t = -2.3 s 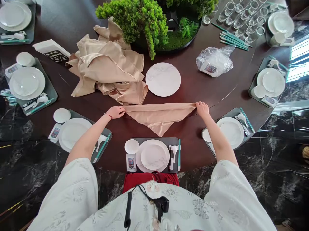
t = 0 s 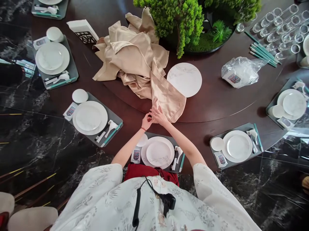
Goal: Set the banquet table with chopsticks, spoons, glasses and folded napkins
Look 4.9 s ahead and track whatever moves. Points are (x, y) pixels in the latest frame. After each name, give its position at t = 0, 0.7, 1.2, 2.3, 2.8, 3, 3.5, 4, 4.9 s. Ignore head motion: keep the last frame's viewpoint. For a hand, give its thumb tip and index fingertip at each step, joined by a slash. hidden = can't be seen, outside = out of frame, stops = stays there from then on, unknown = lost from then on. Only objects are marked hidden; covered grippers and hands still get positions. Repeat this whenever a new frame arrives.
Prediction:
beige satin napkin: (166, 96) (167, 100) (168, 99) (168, 95) (167, 96) (167, 99) (166, 103) (165, 109) (171, 112)
left hand: (154, 120)/(152, 114) (153, 115)/(151, 116) (154, 114)/(153, 116) (155, 111)/(157, 108) (155, 109)/(153, 110) (153, 109)/(154, 109) (154, 109)/(154, 107) (153, 107)/(153, 105) (156, 104)/(156, 103)
right hand: (153, 117)/(149, 115) (184, 103)/(184, 102) (159, 125)/(155, 121) (158, 113)/(158, 114) (157, 115)/(156, 113) (157, 111)/(156, 108) (158, 111)/(156, 106) (158, 110)/(156, 107) (160, 108)/(159, 104)

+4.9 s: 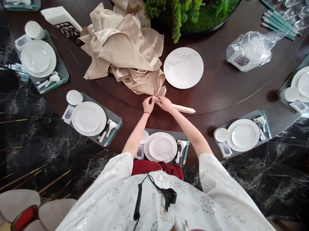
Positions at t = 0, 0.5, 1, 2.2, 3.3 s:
beige satin napkin: (171, 105) (176, 101) (179, 98) (147, 188) (157, 203)
left hand: (154, 98)/(154, 97) (159, 93)/(157, 93) (165, 99)/(168, 94) (157, 169)/(157, 167) (164, 191)/(159, 182)
right hand: (159, 102)/(157, 98) (163, 98)/(163, 94) (174, 98)/(171, 93) (154, 177)/(158, 180) (160, 192)/(157, 189)

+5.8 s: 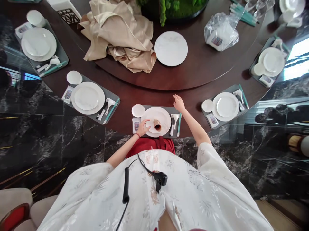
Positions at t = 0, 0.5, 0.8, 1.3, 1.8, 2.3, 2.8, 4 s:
dark wooden lazy Susan: (167, 21) outside outside outside outside outside outside (161, 10)
small clear glass tumbler: hidden hidden hidden hidden (272, 12) (272, 12) (197, 71) (173, 104)
left hand: (151, 127)/(150, 120) (140, 123)/(139, 122) (139, 120)/(139, 119) (132, 111)/(131, 109) (154, 93)/(156, 91) (150, 94)/(147, 86) (142, 90)/(143, 86) (147, 95)/(145, 87)
right hand: (175, 103)/(173, 96) (172, 91)/(167, 89) (162, 91)/(158, 89) (150, 90)/(147, 90) (178, 97)/(179, 91) (161, 97)/(158, 89) (186, 81)/(195, 82) (191, 93)/(194, 85)

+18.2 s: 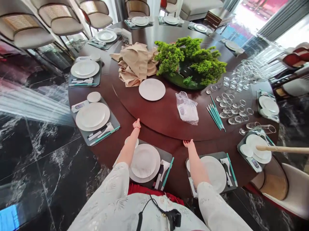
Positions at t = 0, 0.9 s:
left hand: (139, 119)/(139, 121) (143, 97)/(140, 93)
right hand: (192, 139)/(188, 136) (175, 136)/(173, 137)

